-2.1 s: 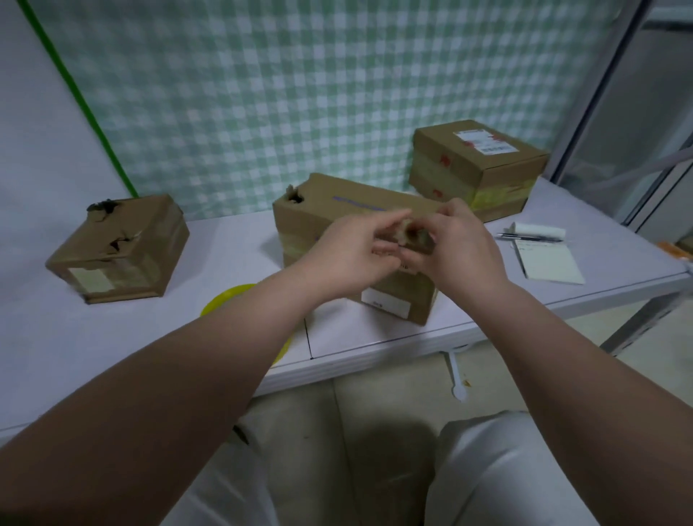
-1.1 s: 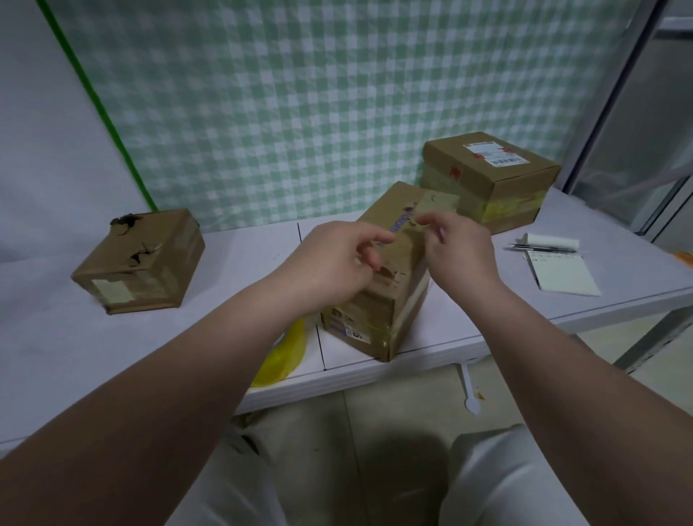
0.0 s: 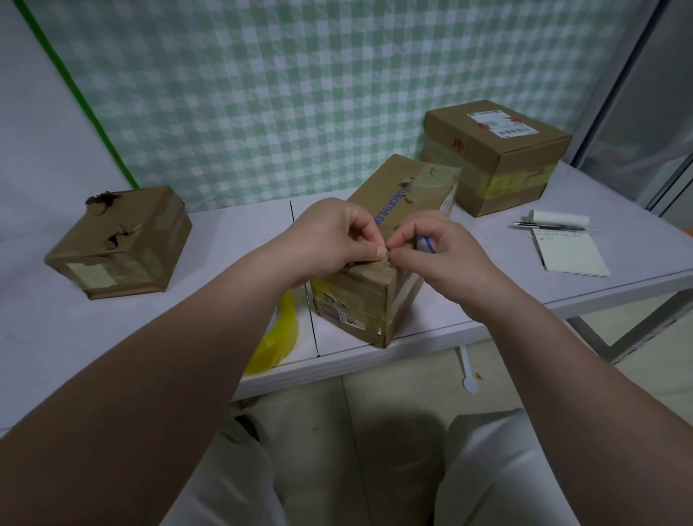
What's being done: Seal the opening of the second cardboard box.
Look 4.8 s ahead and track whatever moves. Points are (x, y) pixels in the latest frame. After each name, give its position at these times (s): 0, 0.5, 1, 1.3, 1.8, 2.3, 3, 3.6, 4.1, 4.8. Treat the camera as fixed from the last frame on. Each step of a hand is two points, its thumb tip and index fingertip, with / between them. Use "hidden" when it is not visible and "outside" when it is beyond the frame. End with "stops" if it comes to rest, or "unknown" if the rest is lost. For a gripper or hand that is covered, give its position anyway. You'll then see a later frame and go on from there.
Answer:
yellow tape roll: (260, 333) (260, 333) (260, 333) (260, 333) (260, 333) (260, 333) (240, 331) (276, 411) (313, 483) (467, 479)
small pink box cutter: (428, 245) (422, 241) (421, 242) (421, 241) (418, 239) (419, 238) (407, 230) hidden hidden hidden
left hand: (388, 253)/(386, 252) (388, 250)/(385, 251) (365, 235)/(374, 236) (359, 258)/(374, 248) (362, 269)/(371, 257) (358, 277)/(366, 255) (293, 337)/(274, 287) (303, 365)/(256, 280) (304, 310)/(303, 330) (359, 238)/(358, 262)
right hand: (387, 255)/(387, 247) (387, 251)/(388, 248) (381, 257)/(388, 245) (381, 254)/(387, 248) (379, 248)/(387, 247) (373, 244)/(387, 243) (377, 211)/(376, 222) (286, 341)/(312, 361) (311, 380)/(322, 381) (413, 319)/(430, 355)

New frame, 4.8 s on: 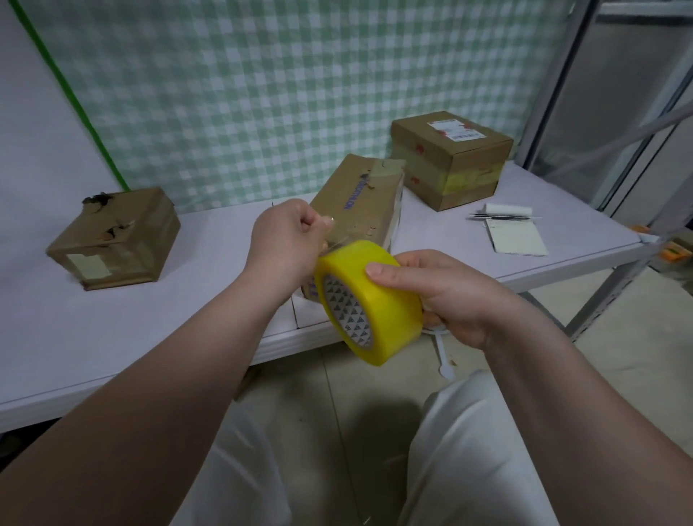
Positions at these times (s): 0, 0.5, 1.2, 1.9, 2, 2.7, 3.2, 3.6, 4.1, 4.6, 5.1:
long cardboard box with blue lettering: (357, 222) (357, 222) (344, 231) stops
yellow tape roll: (368, 303) (435, 293) (434, 281) (428, 278) (425, 278) (419, 280) (423, 281) (420, 283) (418, 286) stops
left hand: (327, 215)/(326, 233) (349, 180)/(343, 196) (342, 204)/(341, 222) (376, 186)/(368, 198) (375, 189)/(369, 200) (377, 192)/(370, 198) (377, 188)/(369, 195) (377, 191)/(369, 197) (372, 189)/(363, 191) (378, 239)/(400, 216) (383, 220)/(381, 193)
right hand: (365, 265)/(377, 290) (408, 263)/(421, 283) (419, 247)/(421, 261) (413, 231)/(411, 260) (410, 236)/(410, 263) (406, 241)/(402, 264) (409, 240)/(403, 264) (405, 245)/(406, 269) (403, 248)/(400, 270) stops

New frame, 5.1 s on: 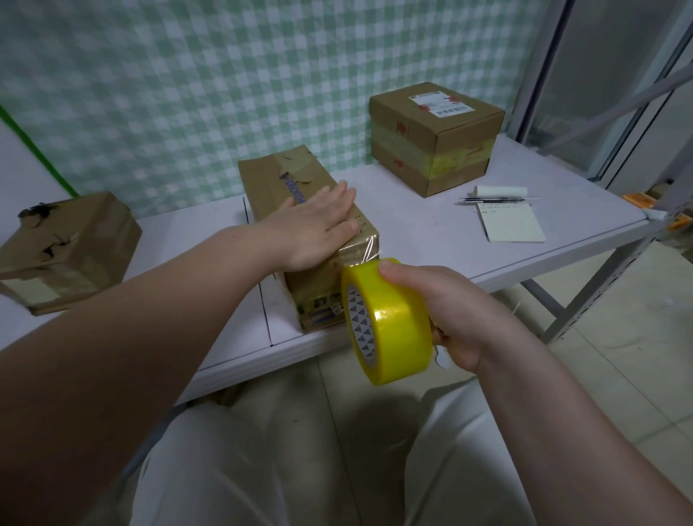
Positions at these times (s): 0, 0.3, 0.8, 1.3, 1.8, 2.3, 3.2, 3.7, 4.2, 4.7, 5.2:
long cardboard box with blue lettering: (312, 234) (312, 234) (312, 234) (312, 234) (312, 234) (305, 235) (285, 237) stops
yellow tape roll: (387, 321) (383, 323) (381, 324) (386, 339) (382, 326) (366, 330) (312, 337) (312, 343) (308, 356) (304, 356) (300, 361)
small pink box cutter: hidden hidden (434, 337) hidden hidden hidden hidden (345, 240) (354, 245) (363, 250) (324, 258)
left hand: (356, 221)/(354, 188) (369, 229)/(350, 185) (370, 237)/(359, 191) (370, 239)/(360, 192) (376, 241)/(366, 193) (340, 254)/(353, 199) (310, 286)/(307, 269) (322, 298)/(324, 286) (320, 299)/(319, 293) (316, 298)/(316, 290) (311, 299)/(312, 293)
right hand: (375, 262)/(372, 285) (374, 267)/(368, 286) (376, 290)/(372, 301) (373, 289)/(366, 308) (370, 274)/(370, 289) (354, 279)/(355, 295) (331, 250)/(351, 260) (299, 252)/(315, 213) (362, 219)/(349, 215) (353, 252)/(345, 249) (309, 247)/(326, 262)

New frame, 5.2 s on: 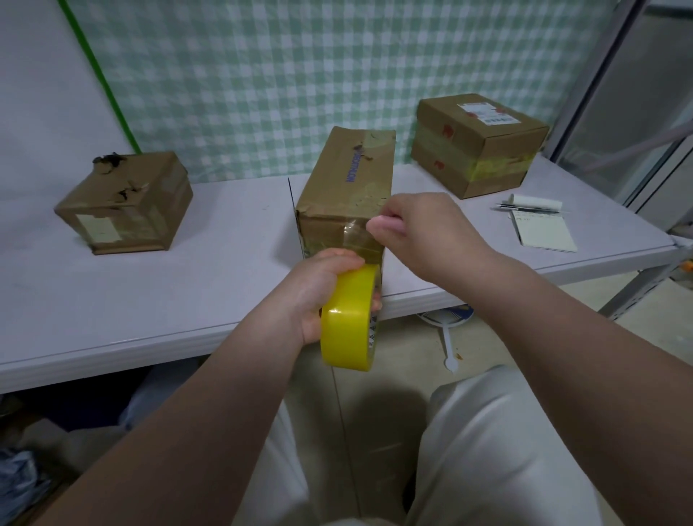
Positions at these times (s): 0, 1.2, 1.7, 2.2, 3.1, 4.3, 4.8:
yellow tape roll: (351, 317) (335, 316) (331, 323) (326, 323) (329, 336) (306, 338) (280, 332)
small pink box cutter: (388, 224) (387, 234) (405, 247) (409, 243) (395, 270) (378, 268) (363, 269)
left hand: (370, 261)/(368, 258) (361, 261)/(359, 258) (361, 270)/(360, 271) (357, 272)/(357, 270) (361, 288)/(349, 241) (337, 290)/(340, 255) (317, 287)/(320, 259)
right hand: (377, 212)/(388, 229) (388, 225)/(391, 229) (400, 263)/(394, 260) (375, 237)/(377, 251) (358, 274)/(365, 280) (342, 266)/(348, 276) (321, 262)/(325, 273)

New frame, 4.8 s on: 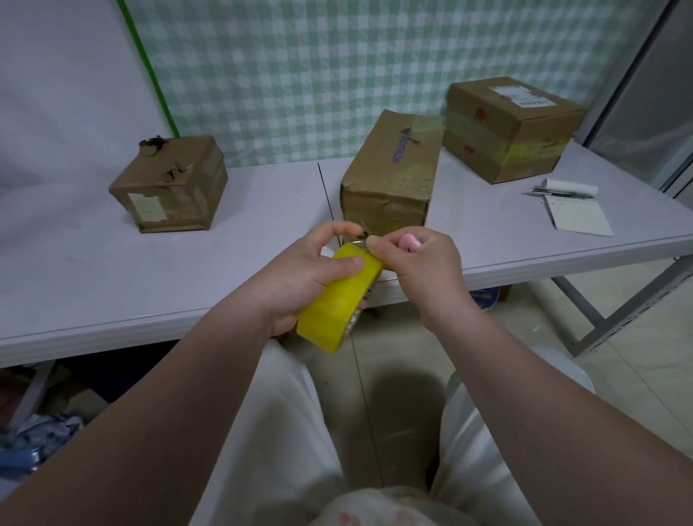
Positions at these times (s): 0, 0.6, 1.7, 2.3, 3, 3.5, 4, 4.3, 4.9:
yellow tape roll: (339, 296) (287, 259) (296, 265) stops
small pink box cutter: (409, 243) (467, 203) (460, 188) (461, 190) (460, 191) (459, 192) (442, 197) (437, 195) (467, 199)
left hand: (367, 258)/(368, 233) (333, 250)/(315, 230) (412, 195)/(409, 168) (431, 203)/(383, 193) (383, 219)/(386, 179) (424, 214)/(387, 188) (408, 204)/(390, 178) (396, 200)/(392, 173) (381, 172)/(371, 139)
right hand: (367, 236)/(372, 247) (433, 188)/(435, 183) (425, 184)/(421, 178) (425, 187)/(423, 179) (425, 187)/(422, 182) (425, 189)/(423, 183) (392, 200)/(418, 187) (401, 199)/(421, 189) (446, 190)/(450, 165)

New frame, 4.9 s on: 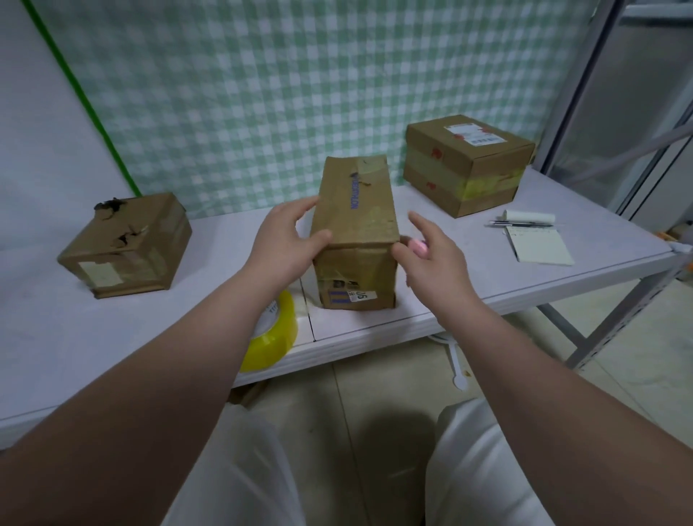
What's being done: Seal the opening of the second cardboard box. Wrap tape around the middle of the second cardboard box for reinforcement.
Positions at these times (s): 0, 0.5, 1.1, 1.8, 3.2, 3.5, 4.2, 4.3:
long cardboard box with blue lettering: (355, 231) (361, 221) (362, 239) (374, 216) (318, 234) (329, 254) (320, 248) (324, 244)
small pink box cutter: (418, 248) (431, 219) hidden hidden (416, 265) hidden hidden hidden
left hand: (330, 227)/(319, 194) (326, 238)/(332, 217) (337, 226)/(345, 241) (330, 230)/(345, 229) (263, 238)/(253, 196) (305, 235)/(299, 219) (311, 224)/(304, 211) (302, 221)/(303, 215)
right hand: (397, 241)/(400, 215) (398, 202)/(395, 210) (439, 234)/(436, 233) (404, 213)/(395, 228) (332, 293)/(326, 234) (344, 239)/(360, 228) (384, 218)/(386, 206) (394, 222)/(403, 198)

